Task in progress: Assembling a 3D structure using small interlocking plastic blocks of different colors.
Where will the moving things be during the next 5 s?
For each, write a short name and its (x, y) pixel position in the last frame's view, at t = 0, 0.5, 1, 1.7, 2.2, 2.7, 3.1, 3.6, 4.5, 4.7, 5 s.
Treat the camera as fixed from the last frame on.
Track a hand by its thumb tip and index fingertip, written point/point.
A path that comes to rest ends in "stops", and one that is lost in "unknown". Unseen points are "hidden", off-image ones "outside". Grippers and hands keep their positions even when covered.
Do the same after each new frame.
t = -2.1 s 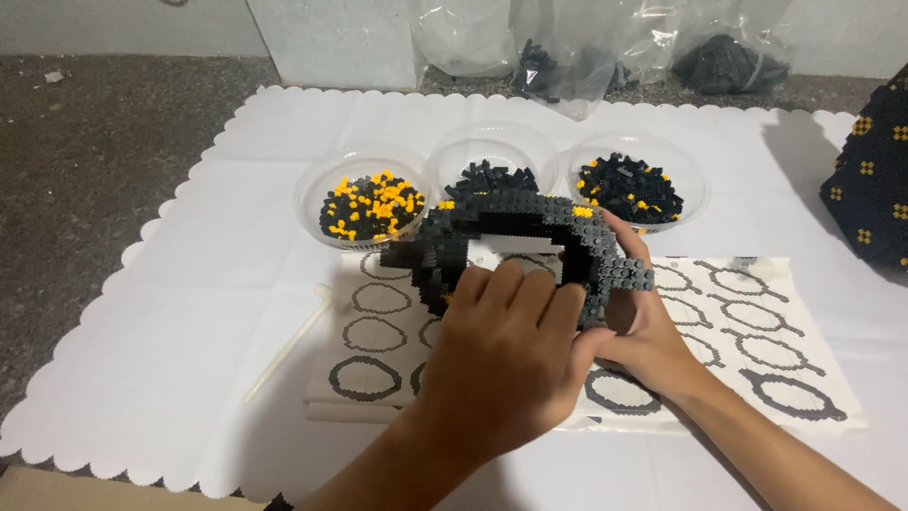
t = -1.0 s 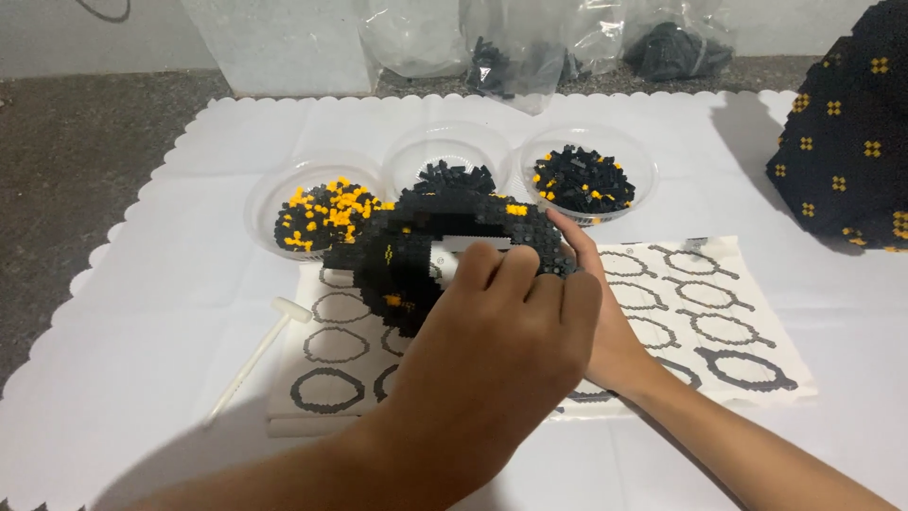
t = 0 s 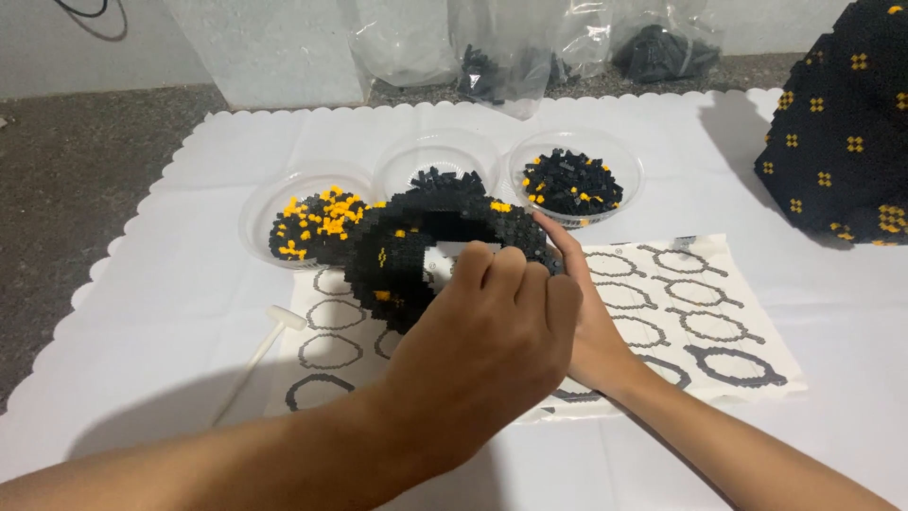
black and yellow hollow block structure: (447, 258) (453, 259) (444, 275) (448, 277) (454, 276) (443, 261) (441, 263) (445, 267) (457, 282) stops
left hand: (536, 294)/(530, 322) (495, 299)/(502, 292) (500, 305)/(503, 296) (426, 293)/(479, 280) (431, 323)/(440, 311) (481, 326)/(490, 323) (475, 326)/(507, 322) (485, 321)/(500, 337) (480, 316)/(469, 269) (478, 307)/(462, 255) (470, 303)/(466, 266)
right hand: (513, 305)/(534, 213) (501, 333)/(528, 210) (508, 337)/(520, 208) (509, 332)/(520, 207) (511, 329)/(522, 201) (503, 329)/(523, 211) (503, 337)/(532, 218) (499, 339)/(537, 224) (490, 339)/(531, 222) stops

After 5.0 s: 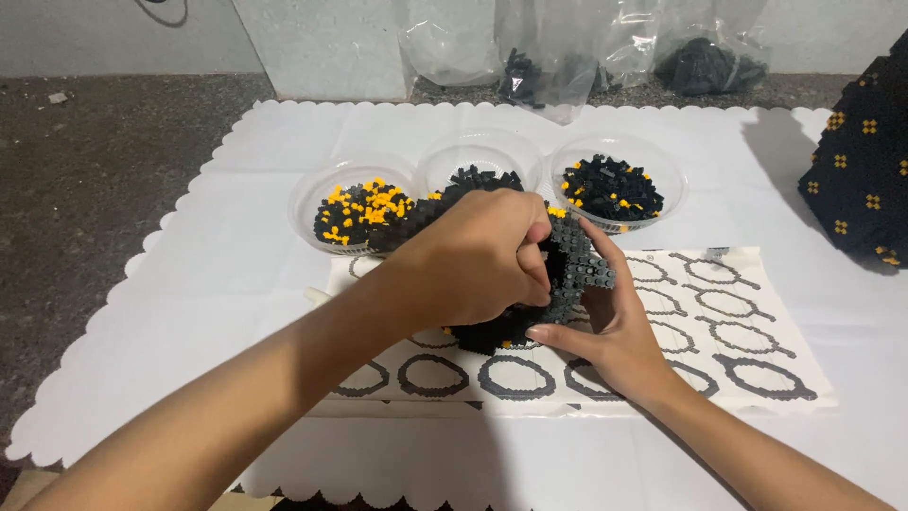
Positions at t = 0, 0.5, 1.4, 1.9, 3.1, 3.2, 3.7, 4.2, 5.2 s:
black and yellow hollow block structure: (499, 274) (495, 274) (487, 258) (493, 268) (498, 270) (499, 273) (496, 269) (491, 265) (502, 264)
small black block: hidden hidden hidden hidden (524, 304) (532, 297) (535, 284) hidden hidden
left hand: (524, 292)/(525, 256) (535, 302)/(528, 283) (475, 255)/(472, 264) (451, 279)/(438, 276) (536, 314)/(529, 329) (539, 308)/(523, 334) (541, 295)/(549, 283) (532, 313)/(547, 295) (523, 326)/(541, 301)
right hand: (532, 330)/(579, 220) (541, 339)/(578, 215) (532, 312)/(573, 210) (552, 320)/(570, 206) (557, 317)/(562, 198) (560, 318)/(563, 205) (565, 318)/(571, 220) (543, 342)/(576, 254) (545, 341)/(566, 301)

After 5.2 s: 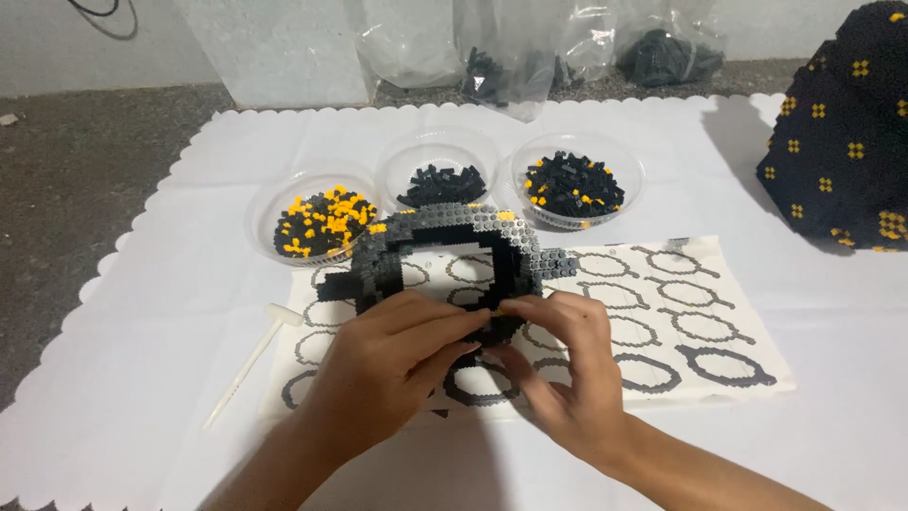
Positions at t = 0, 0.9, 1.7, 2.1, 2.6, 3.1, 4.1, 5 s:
left hand: (467, 338)/(483, 312) (470, 345)/(472, 336) (483, 341)/(479, 335) (477, 352)/(483, 334) (468, 360)/(485, 337) (466, 372)/(475, 354) (468, 376)/(477, 364) (479, 387)/(479, 370)
right hand: (498, 349)/(515, 309) (496, 354)/(525, 303) (531, 325)/(535, 336) (512, 353)/(515, 323) (518, 336)/(502, 316) (519, 339)/(514, 315) (512, 359)/(528, 317) (515, 360)/(534, 322)

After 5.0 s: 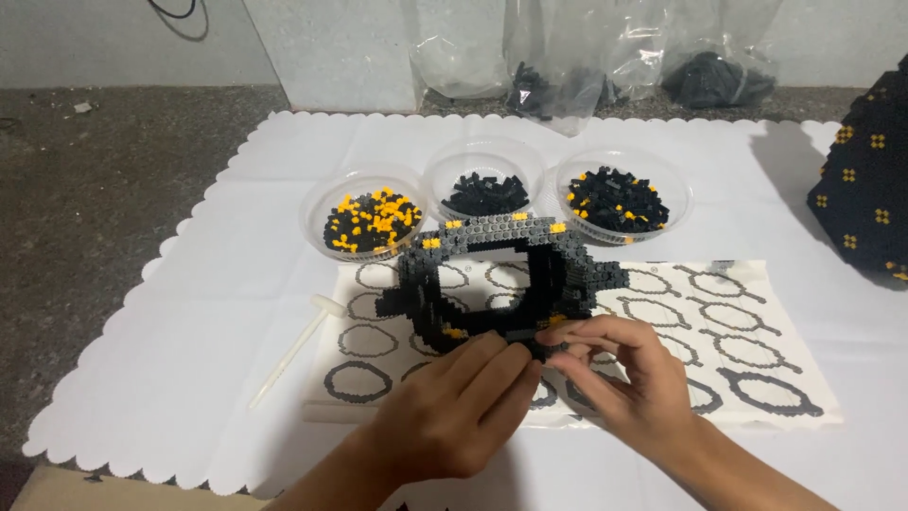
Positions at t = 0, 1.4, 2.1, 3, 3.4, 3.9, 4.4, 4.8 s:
small white plastic mallet: (295, 351) (295, 351) (295, 351) (295, 351) (480, 404) (471, 416) (483, 404) (472, 402)
left hand: (531, 386)/(530, 371) (527, 380)/(522, 367) (507, 348)/(518, 363) (302, 380)/(282, 352) (472, 417)/(481, 372) (458, 442)/(460, 410) (461, 429)/(469, 405) (449, 428)/(458, 401)
right hand: (557, 367)/(579, 331) (558, 370)/(585, 336) (557, 355)/(588, 330) (579, 295)/(576, 233) stops

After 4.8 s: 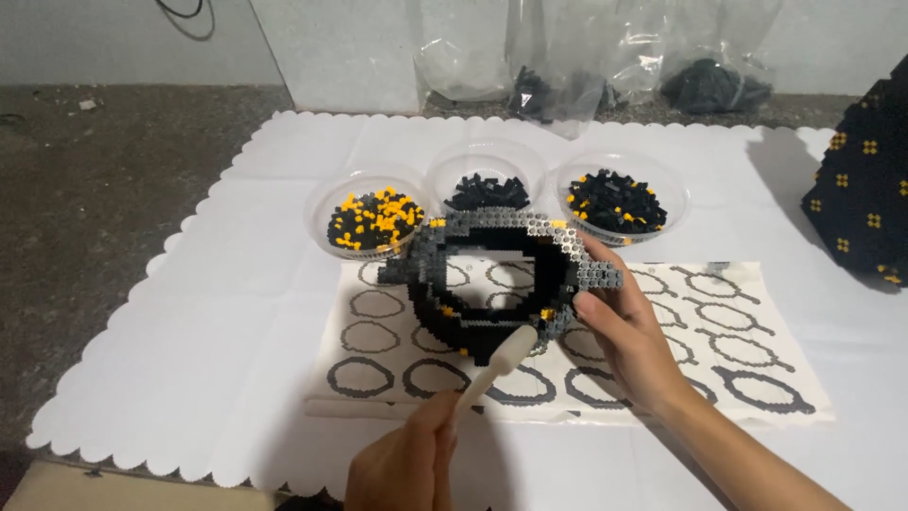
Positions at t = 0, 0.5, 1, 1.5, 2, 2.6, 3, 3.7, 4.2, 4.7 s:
small white plastic mallet: (471, 393) (453, 401) (471, 404) (306, 334) (296, 342) stops
left hand: (448, 419)/(458, 393) (428, 424)/(440, 397) (437, 456)/(456, 391) (283, 366)/(297, 349) (369, 261)/(393, 207) (444, 266)/(444, 210) (444, 267)/(444, 211) (447, 274)/(443, 214) (443, 274)/(440, 215) (305, 190)/(326, 176)
right hand: (577, 293)/(575, 232) (578, 294)/(577, 233) (576, 292)/(576, 233) (543, 317)/(575, 229) (546, 314)/(578, 227) (521, 339)/(581, 224) (519, 338)/(579, 227) (513, 338)/(580, 223) (517, 339)/(587, 224) (522, 336)/(580, 225)

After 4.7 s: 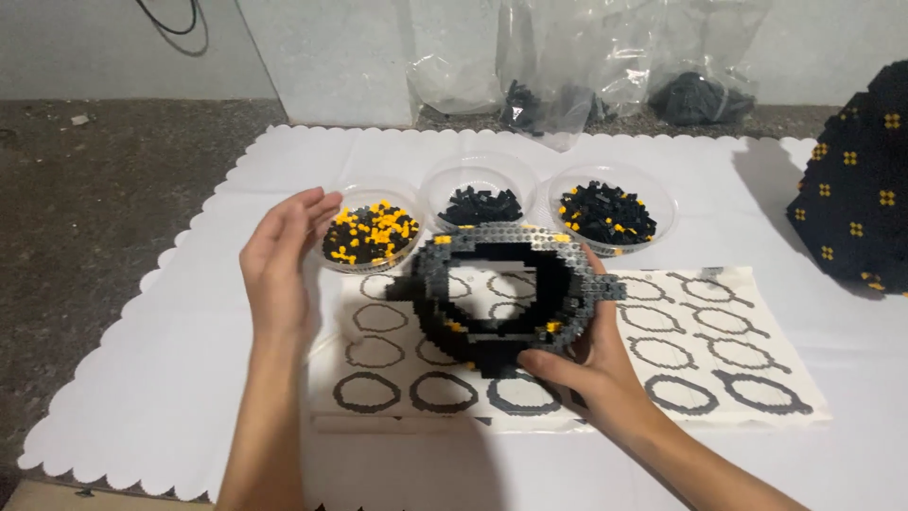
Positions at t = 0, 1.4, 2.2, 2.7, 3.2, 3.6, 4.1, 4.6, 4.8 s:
left hand: (304, 212)/(325, 197) (469, 165)/(493, 171) (482, 259)/(498, 247) (483, 353)/(503, 346) (493, 350)/(482, 356) (491, 350)/(480, 360) stops
right hand: (524, 355)/(578, 243) (522, 369)/(585, 253) (540, 347)/(574, 262) (545, 346)/(569, 275) (542, 347)/(562, 279) (543, 348)/(562, 287) (540, 347)/(565, 274) (540, 346)/(558, 293) (541, 347)/(561, 280)

